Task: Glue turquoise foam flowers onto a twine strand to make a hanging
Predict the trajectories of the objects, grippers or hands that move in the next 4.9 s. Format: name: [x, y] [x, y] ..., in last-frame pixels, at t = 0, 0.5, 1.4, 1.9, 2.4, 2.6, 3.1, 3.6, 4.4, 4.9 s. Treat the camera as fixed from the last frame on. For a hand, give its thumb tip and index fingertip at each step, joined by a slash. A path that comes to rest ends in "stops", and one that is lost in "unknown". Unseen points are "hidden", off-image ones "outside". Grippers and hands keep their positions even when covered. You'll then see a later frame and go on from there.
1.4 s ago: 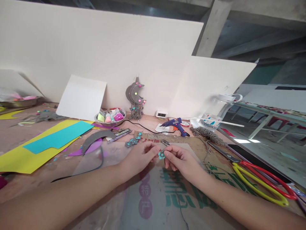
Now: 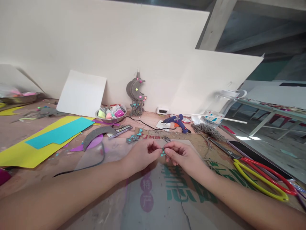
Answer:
right hand: [165, 148]/[165, 152] [166, 147]/[167, 155] [165, 149]/[166, 154] [165, 150]/[166, 157] [164, 151]/[165, 156] [164, 150]/[166, 155] [166, 147]/[167, 154] [164, 151]/[166, 156] [176, 136]/[177, 141] [183, 127]/[183, 121]

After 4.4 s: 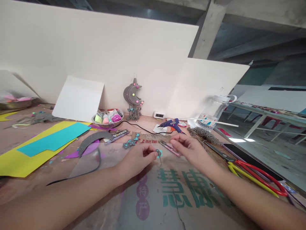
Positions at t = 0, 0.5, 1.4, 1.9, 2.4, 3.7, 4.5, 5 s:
twine strand with turquoise foam flowers: [159, 153] [157, 152] [156, 150] [152, 141] [151, 139] [154, 146] stops
blue hot glue gun: [172, 124] [172, 124] [186, 133] [185, 145] [182, 145] [182, 157] stops
left hand: [158, 153]/[155, 158] [157, 151]/[154, 156] [156, 147]/[153, 151] [153, 141]/[148, 144] [150, 138]/[148, 143] [151, 146]/[150, 149] stops
right hand: [171, 141]/[172, 145] [178, 131]/[179, 124] [178, 139]/[179, 141] [177, 152]/[176, 153] [175, 150]/[174, 154] [174, 161]/[177, 158] [173, 160]/[178, 158] [173, 160]/[178, 160]

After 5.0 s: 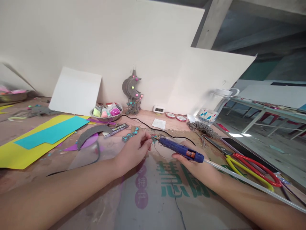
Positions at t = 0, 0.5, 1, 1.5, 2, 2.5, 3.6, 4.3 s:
twine strand with turquoise foam flowers: [154, 139] [153, 136] [155, 143] [155, 142] [157, 145] [159, 146] stops
blue hot glue gun: [181, 150] [185, 147] [179, 116] [168, 119] [171, 120] stops
left hand: [152, 140]/[150, 143] [152, 137]/[149, 141] [154, 143]/[151, 147] [154, 143]/[151, 146] [155, 145]/[152, 148] [156, 148]/[157, 148] [155, 147]/[154, 151] [155, 145]/[155, 150]
right hand: [173, 153]/[178, 153] [177, 149]/[176, 150] [176, 120]/[177, 122] [171, 122]/[172, 124] [165, 141]/[162, 141] [165, 145]/[163, 148] [162, 148]/[161, 151] [163, 148]/[162, 150]

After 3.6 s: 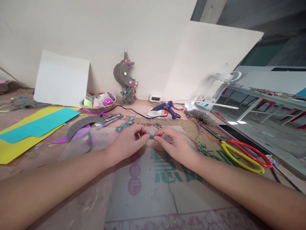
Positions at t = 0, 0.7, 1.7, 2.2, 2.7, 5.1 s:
twine strand with turquoise foam flowers: [152, 137] [153, 136] [153, 139] [159, 130] [155, 136] [153, 136]
left hand: [148, 135]/[148, 139] [148, 133]/[149, 138] [150, 135]/[150, 143] [150, 136]/[146, 133] [152, 140]/[153, 143] [150, 138]/[149, 140]
right hand: [157, 136]/[156, 139] [158, 136]/[157, 138] [157, 136]/[155, 140] [163, 126]/[162, 132] [158, 133]/[156, 136] unknown

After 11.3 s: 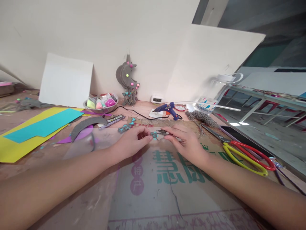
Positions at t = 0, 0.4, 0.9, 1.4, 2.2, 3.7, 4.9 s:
pink thread snips: [168, 134] [168, 135] [170, 133] [168, 133] [169, 130] [162, 129] [162, 129]
right hand: [167, 137]/[162, 129] [166, 138]/[161, 131] [169, 135]/[162, 130] [166, 135]/[162, 129] [169, 130]/[165, 127] [159, 136]/[158, 142] [159, 137]/[157, 142]

